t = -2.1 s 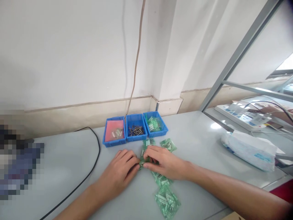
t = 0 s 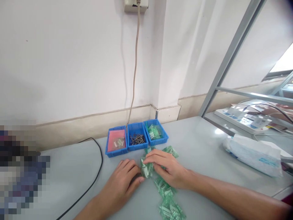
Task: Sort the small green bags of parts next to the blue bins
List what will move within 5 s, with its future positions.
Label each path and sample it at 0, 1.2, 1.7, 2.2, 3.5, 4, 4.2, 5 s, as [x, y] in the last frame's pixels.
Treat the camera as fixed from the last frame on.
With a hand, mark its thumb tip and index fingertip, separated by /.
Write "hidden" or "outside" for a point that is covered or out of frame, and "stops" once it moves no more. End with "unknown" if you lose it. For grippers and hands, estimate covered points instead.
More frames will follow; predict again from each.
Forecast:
small green bag of parts: [147, 168] [147, 169] [145, 170] [144, 170] [143, 172] stops
left hand: [143, 177]/[141, 179] [142, 176]/[143, 177] [141, 177]/[143, 169] [139, 176]/[140, 175] [141, 178]/[141, 180] stops
right hand: [154, 162]/[144, 164] [153, 167]/[149, 177] [155, 171]/[149, 180] [154, 171]/[146, 180] [149, 173]/[144, 171] [149, 172]/[143, 168] [149, 173]/[143, 170] [148, 173]/[144, 172]

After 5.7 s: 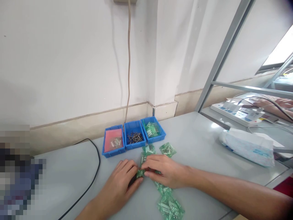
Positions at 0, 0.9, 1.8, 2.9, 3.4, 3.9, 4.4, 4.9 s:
right hand: [146, 174]/[142, 172] [146, 175]/[141, 172] [146, 177]/[141, 171] [146, 176]/[141, 172] [147, 169]/[145, 170] [147, 169]/[144, 166] [147, 170]/[145, 169] [146, 170]/[146, 170]

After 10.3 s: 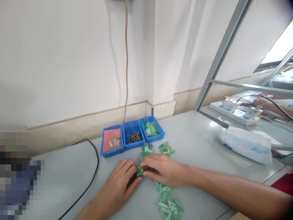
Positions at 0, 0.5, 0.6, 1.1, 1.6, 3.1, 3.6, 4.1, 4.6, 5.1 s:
right hand: [144, 174]/[141, 171] [144, 175]/[141, 171] [145, 175]/[141, 171] [144, 177]/[143, 173] [144, 177]/[145, 175] [143, 178]/[148, 177] stops

